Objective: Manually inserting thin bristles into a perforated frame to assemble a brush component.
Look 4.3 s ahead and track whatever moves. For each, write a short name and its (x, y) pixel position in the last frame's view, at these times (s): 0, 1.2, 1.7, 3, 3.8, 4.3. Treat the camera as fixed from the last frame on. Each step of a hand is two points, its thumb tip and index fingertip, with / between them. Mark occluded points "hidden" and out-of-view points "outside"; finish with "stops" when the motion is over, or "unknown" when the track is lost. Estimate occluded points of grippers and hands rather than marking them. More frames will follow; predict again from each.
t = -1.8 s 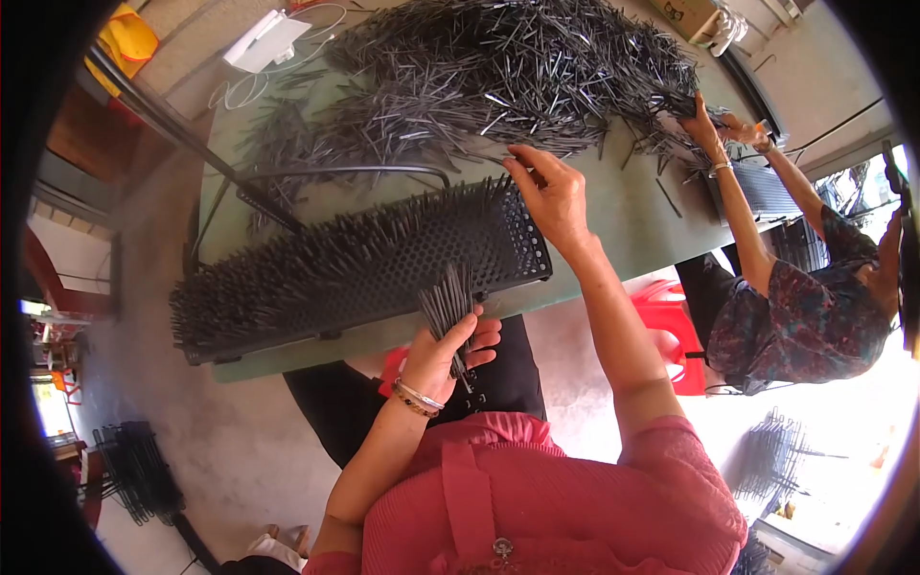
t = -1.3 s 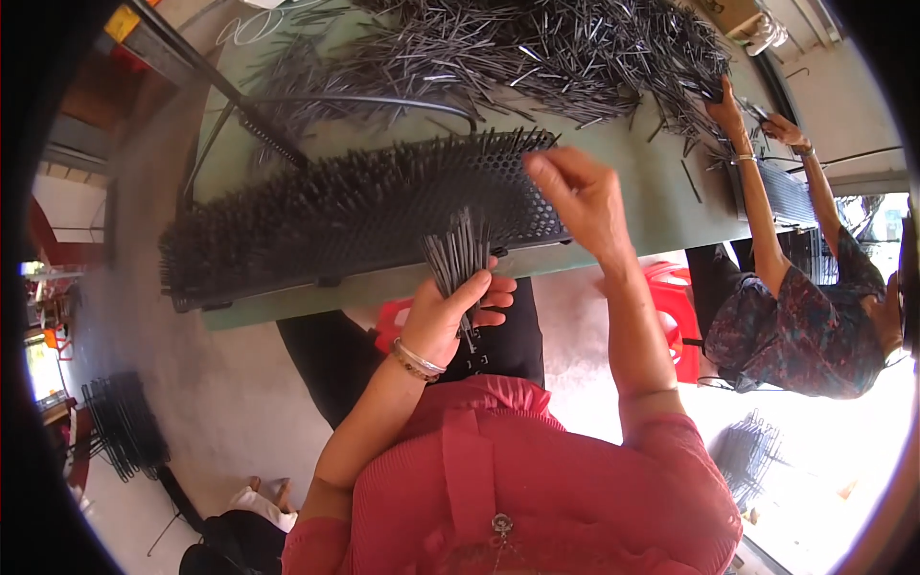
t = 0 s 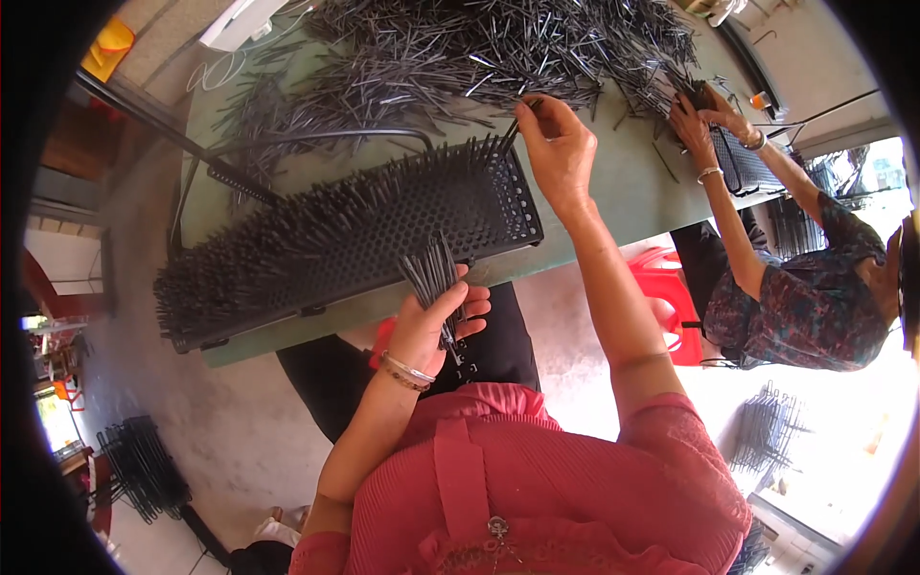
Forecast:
bundle of thin dark bristles: (434, 279) (435, 278) (431, 278) (411, 287) (413, 282) (417, 282)
left hand: (460, 285)/(465, 274) (458, 282)/(470, 274) (453, 283)/(464, 277) (433, 289)/(445, 279) (438, 289)/(453, 280) (440, 291)/(455, 281)
right hand: (521, 111)/(527, 104) (511, 125)/(512, 114) (508, 134)/(512, 122) (414, 151)/(414, 138) (415, 171)/(416, 154) (409, 177)/(406, 160)

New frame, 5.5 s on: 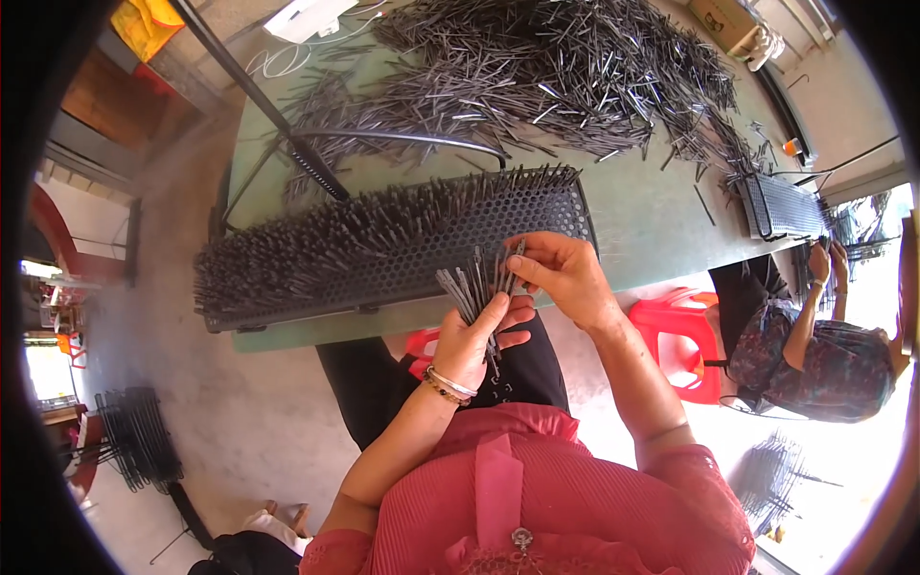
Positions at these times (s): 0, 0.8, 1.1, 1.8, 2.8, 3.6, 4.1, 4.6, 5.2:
bundle of thin dark bristles: (479, 290) (483, 291) (482, 289) (481, 285) (497, 287) (485, 290) stops
right hand: (517, 262)/(510, 247) (520, 168)/(518, 150) (522, 168)/(522, 152) (515, 186)/(509, 169) (543, 242)/(536, 229) (538, 174)/(542, 158) (535, 179)/(537, 165) (542, 179)/(541, 165) (545, 178)/(548, 166)

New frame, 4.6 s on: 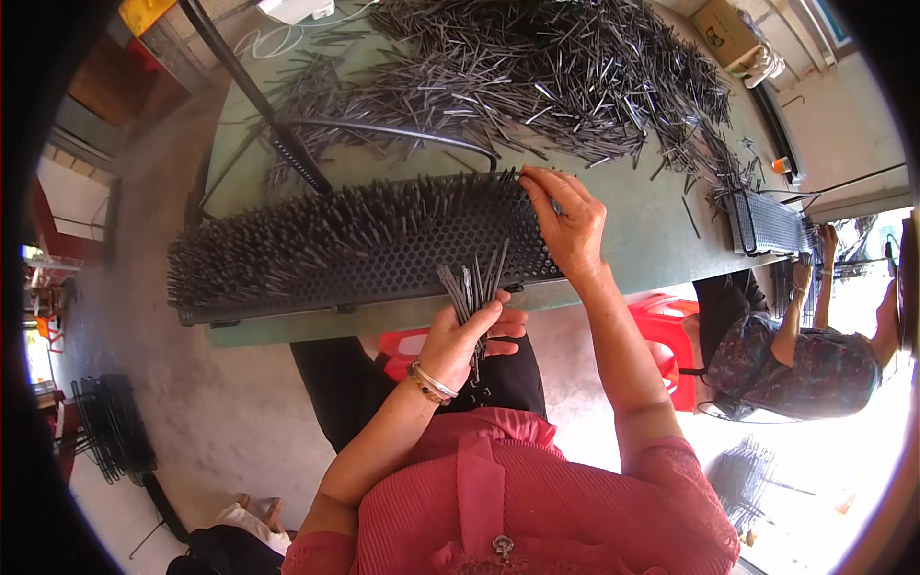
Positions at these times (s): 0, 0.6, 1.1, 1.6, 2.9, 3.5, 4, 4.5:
right hand: (533, 184)/(533, 169) (536, 183)/(540, 171) (523, 193)/(525, 181) (550, 219)/(551, 207) (526, 179)/(529, 172) (503, 265)/(502, 264) (589, 190)/(580, 184) (557, 172)/(558, 162)

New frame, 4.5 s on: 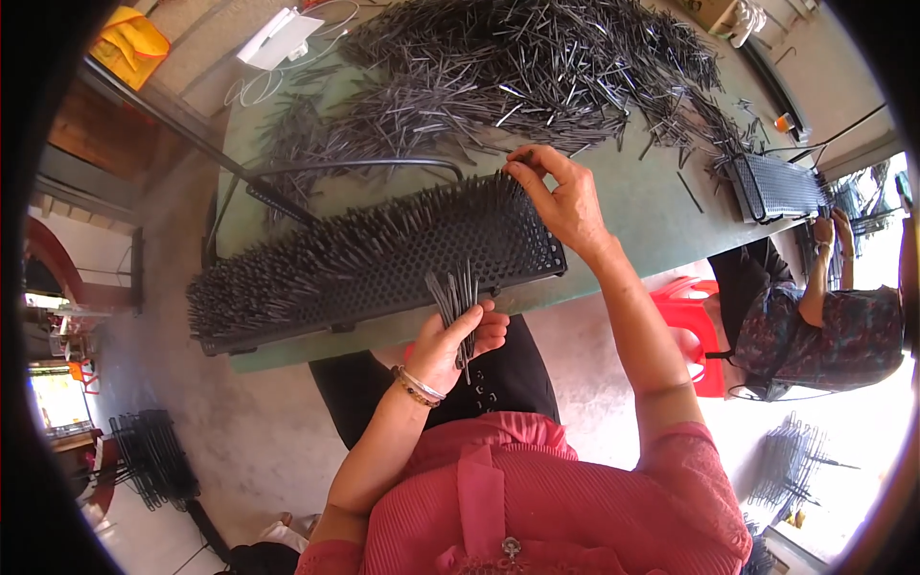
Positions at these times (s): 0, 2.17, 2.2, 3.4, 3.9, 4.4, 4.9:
bundle of thin dark bristles: (457, 302) (477, 300) (478, 299) (471, 293) (470, 301) (461, 305) (433, 315)
left hand: (477, 309)/(491, 306) (493, 310)/(514, 309) (495, 311)/(516, 309) (484, 308)/(495, 308) (484, 310)/(497, 307) (474, 320)/(494, 311) (440, 329)/(467, 318)
right hand: (517, 171)/(518, 161) (504, 262)/(498, 264) (505, 263)/(499, 265) (527, 177)/(530, 155) (518, 186)/(520, 170) (470, 271)/(472, 267) (462, 242)/(464, 244)

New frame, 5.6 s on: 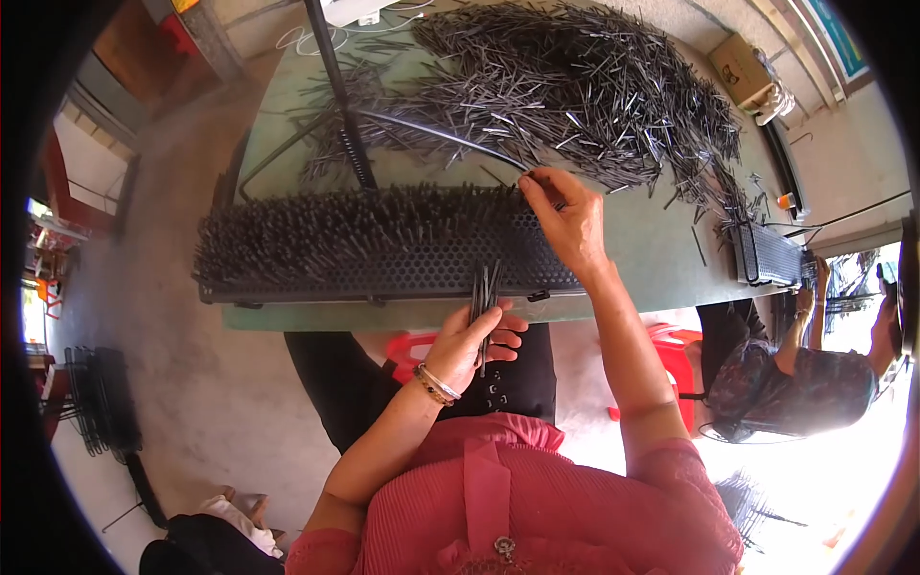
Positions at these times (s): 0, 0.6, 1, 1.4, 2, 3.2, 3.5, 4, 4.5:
bundle of thin dark bristles: (483, 295) (484, 292) (488, 293) (489, 293) (488, 291) (499, 291) (497, 286) stops
left hand: (496, 308)/(511, 307) (495, 306)/(511, 304) (496, 309)/(510, 306) (499, 310)/(514, 310) (500, 308)/(515, 306) (518, 310)/(530, 310) (508, 301)/(523, 305) stops
right hand: (529, 184)/(532, 176) (517, 196)/(524, 187) (513, 201)/(515, 184) (510, 202)/(509, 184) (517, 209)/(506, 190) (559, 245)/(550, 241) (562, 189)/(563, 179) (542, 193)/(544, 182) (536, 206)/(542, 180)

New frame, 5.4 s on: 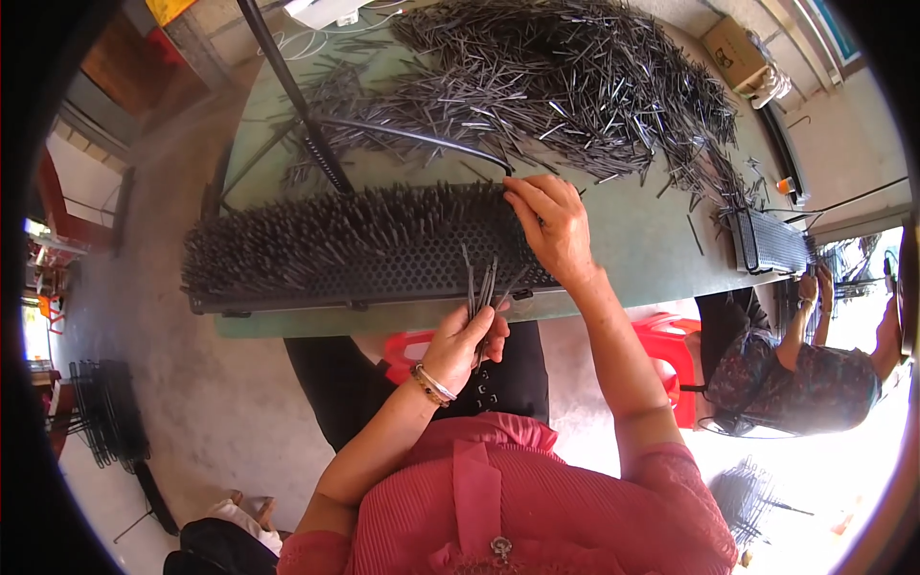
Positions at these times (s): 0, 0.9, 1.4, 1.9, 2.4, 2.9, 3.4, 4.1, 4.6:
bundle of thin dark bristles: (482, 292) (499, 280) (495, 291) (497, 289) (494, 286) (496, 287) (497, 290) (495, 290) (519, 303)
left hand: (489, 308)/(506, 311) (507, 306)/(521, 305) (502, 306)/(519, 309) (500, 306)/(519, 310) (494, 304)/(515, 304) (495, 302)/(515, 305) (495, 301)/(514, 302) (495, 303)/(514, 302) (518, 320)/(533, 318)
right hand: (516, 198)/(514, 182) (521, 257)/(515, 250) (568, 184)/(565, 174) (552, 181)/(554, 173) (537, 186)/(543, 171) (529, 201)/(531, 183) (541, 199)/(543, 188) (540, 211)/(545, 200) (529, 277)/(522, 283)

